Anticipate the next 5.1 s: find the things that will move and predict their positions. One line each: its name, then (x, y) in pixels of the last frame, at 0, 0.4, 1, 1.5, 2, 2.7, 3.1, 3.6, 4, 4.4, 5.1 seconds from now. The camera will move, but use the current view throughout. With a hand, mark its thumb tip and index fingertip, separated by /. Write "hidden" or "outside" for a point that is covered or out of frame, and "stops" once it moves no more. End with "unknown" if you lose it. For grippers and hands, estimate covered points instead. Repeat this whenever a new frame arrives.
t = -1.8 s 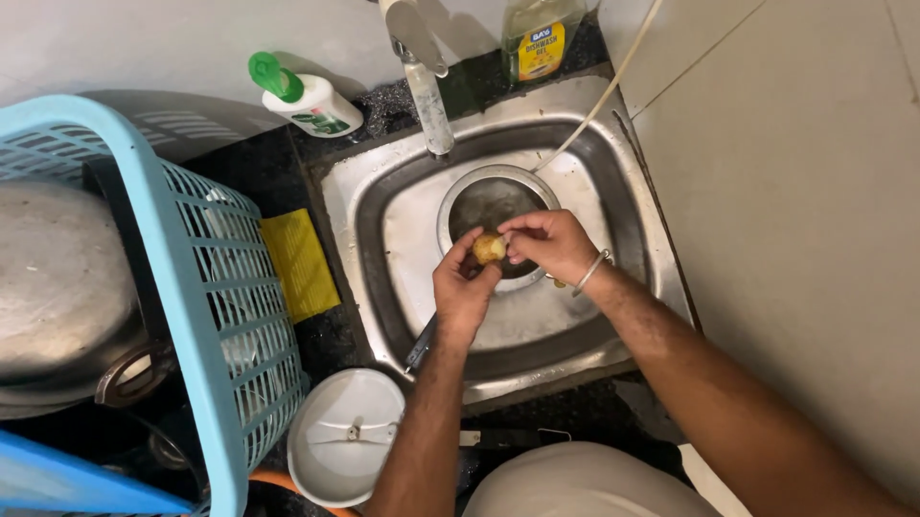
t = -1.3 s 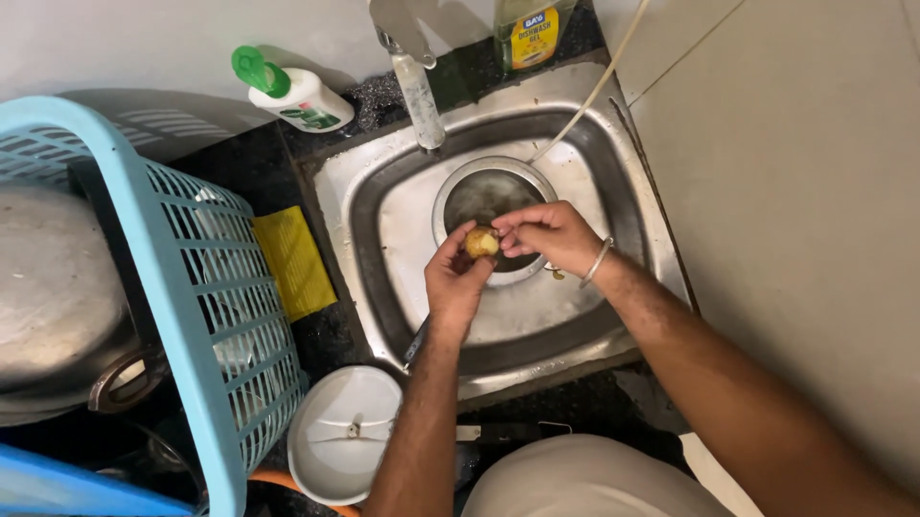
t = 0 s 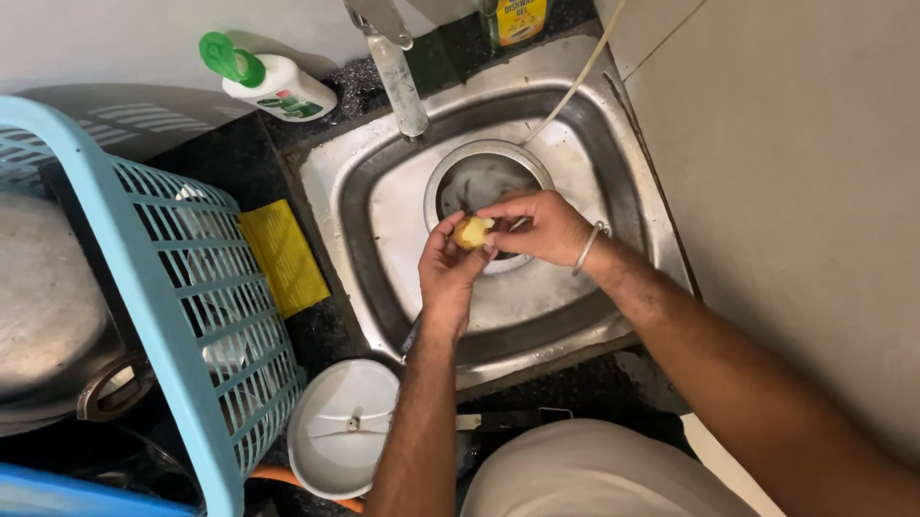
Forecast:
small boiled potato: (471, 233) (476, 237) (475, 239) (466, 232) (474, 232) (481, 240) (476, 234) (494, 247) (490, 244) (478, 254) (476, 248)
left hand: (485, 246)/(466, 214) (491, 250)/(474, 216) (495, 254)/(471, 211) (484, 247)/(454, 221) (490, 247)/(463, 220) (493, 259)/(473, 223) (488, 255)/(469, 219) (496, 269)/(489, 229) (489, 267)/(478, 226) (476, 259)/(471, 232) (494, 259)/(473, 226)
right hand: (495, 237)/(478, 216) (494, 234)/(485, 220) (501, 208)/(495, 201) (502, 229)/(497, 218) (494, 223)/(482, 212) (497, 213)/(494, 208) (501, 212)/(482, 198) (509, 235)/(504, 226) (510, 220)/(505, 213) (492, 240)/(487, 231) (491, 237)/(486, 226)

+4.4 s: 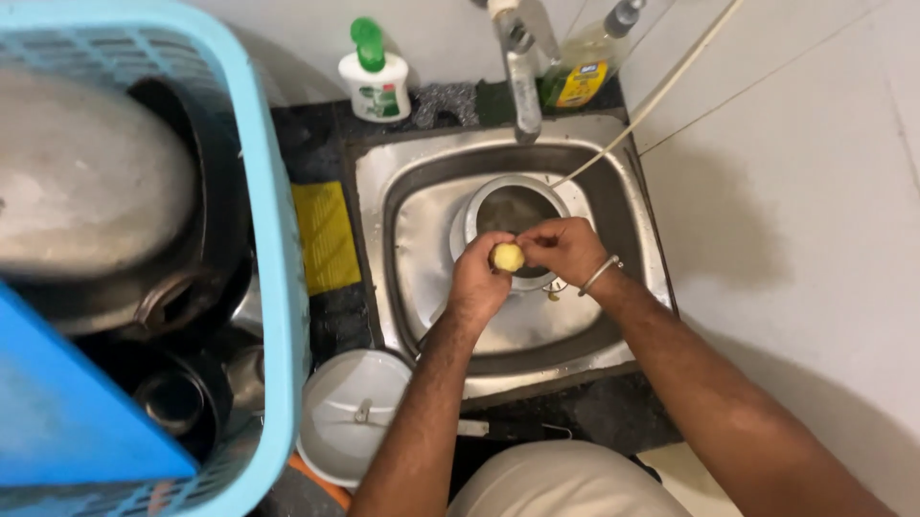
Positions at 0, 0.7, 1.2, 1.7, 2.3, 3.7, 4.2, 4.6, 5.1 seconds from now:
small boiled potato: (507, 257) (505, 253) (504, 252) (514, 253) (520, 237) (517, 240) (525, 240) stops
left hand: (507, 260)/(507, 234) (524, 262)/(510, 230) (523, 264)/(499, 236) (534, 259)/(508, 234) (534, 235)/(514, 222) (507, 233)/(511, 220) (512, 235)/(516, 220) (525, 233)/(523, 221) (544, 247)/(527, 220)
right hand: (522, 247)/(516, 240) (519, 246)/(512, 238) (529, 235)/(521, 231) (533, 239)/(529, 222) (539, 230)/(532, 224) (535, 241)/(525, 225) (542, 236)/(533, 226) stops

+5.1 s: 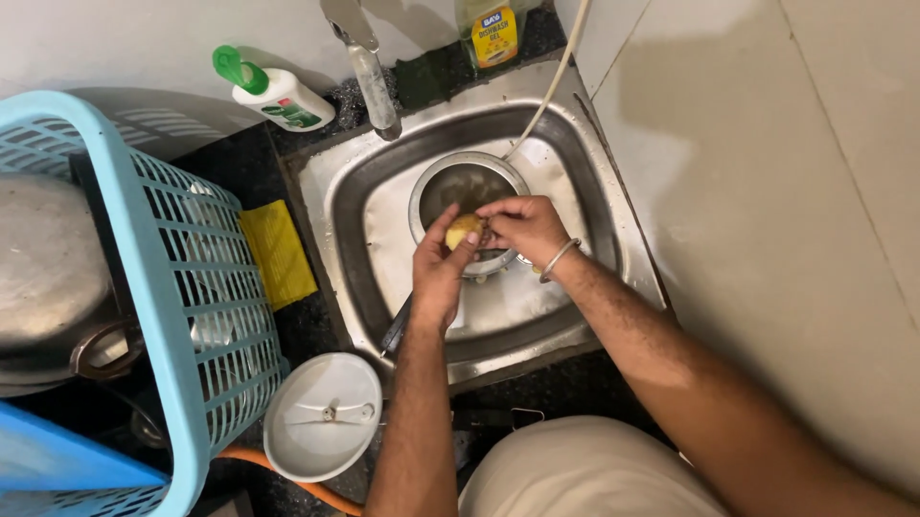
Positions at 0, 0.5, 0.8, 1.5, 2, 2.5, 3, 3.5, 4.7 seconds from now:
left hand: (478, 238)/(463, 209) (482, 247)/(463, 218) (478, 242)/(459, 217) (474, 254)/(463, 221) (467, 249)/(460, 221) (472, 249)/(450, 217) (450, 235)/(436, 220) (465, 231)/(455, 211) (450, 222)/(455, 219)
right hand: (489, 219)/(479, 213) (477, 234)/(471, 220) (477, 238)/(468, 219) (478, 235)/(465, 221) (472, 238)/(462, 229) (475, 237)/(467, 230) (487, 209)/(477, 206) (478, 232)/(468, 215) (483, 219)/(474, 212)

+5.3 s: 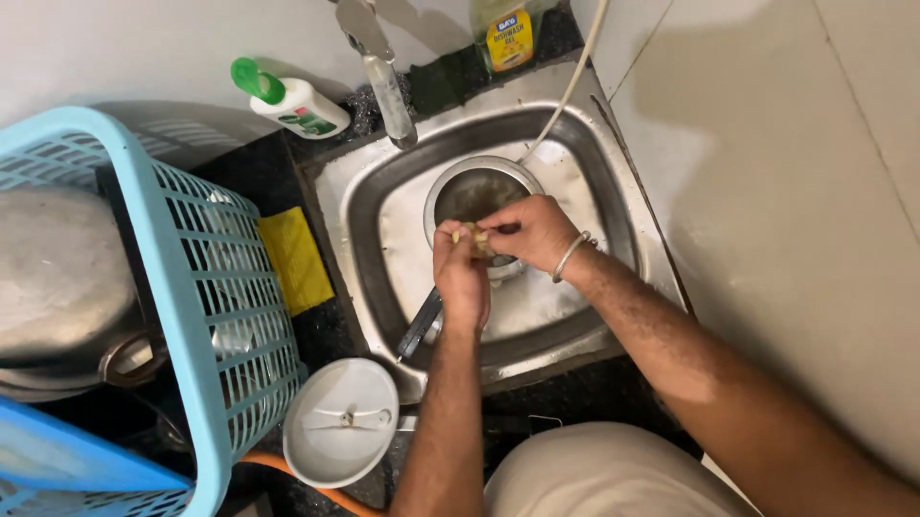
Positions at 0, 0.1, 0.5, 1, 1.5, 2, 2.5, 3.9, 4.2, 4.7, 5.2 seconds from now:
small boiled potato: (471, 240) (470, 242) (465, 240) (471, 251) (471, 253) (481, 223) (491, 218) (492, 208) (490, 213) (484, 215) (483, 210)
left hand: (463, 231)/(463, 226) (462, 231)/(462, 226) (458, 230)/(451, 227) (450, 244)/(443, 235) (450, 245)/(447, 236) (492, 214)/(475, 206) (510, 230)/(500, 210) (495, 221)/(480, 186) (498, 223)/(482, 187) (497, 225)/(476, 185) (496, 225)/(478, 195)
right hand: (484, 241)/(480, 225) (486, 242)/(481, 228) (485, 244)/(476, 228) (490, 225)/(485, 219) (502, 249)/(493, 244) (507, 214)/(497, 207) (517, 209)/(510, 202) (493, 221)/(493, 199) (500, 210)/(495, 195) (495, 211)/(484, 197) (495, 220)/(487, 191)

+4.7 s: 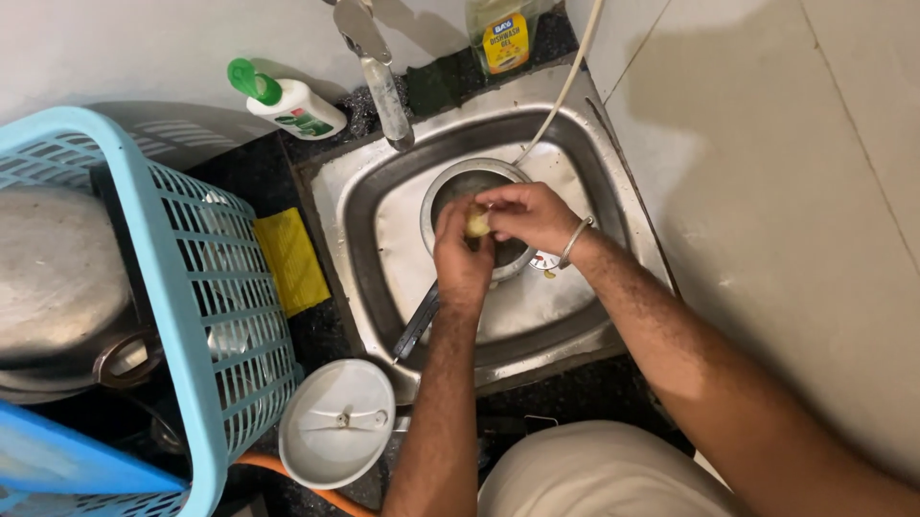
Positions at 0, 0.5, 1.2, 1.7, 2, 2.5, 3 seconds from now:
small boiled potato: (477, 223) (476, 218) (478, 233) (464, 243) (470, 243) (474, 250) (470, 241)
left hand: (491, 233)/(469, 194) (489, 233)/(471, 203) (482, 239)/(471, 209) (464, 231)/(458, 222) (462, 234)/(457, 226) (469, 228)/(458, 222) (464, 223)/(466, 210)
right hand: (489, 219)/(478, 205) (488, 228)/(480, 199) (495, 223)/(489, 218) (482, 241)/(475, 229) (479, 247)/(467, 224) (481, 242)/(478, 232) (497, 218)/(489, 216)

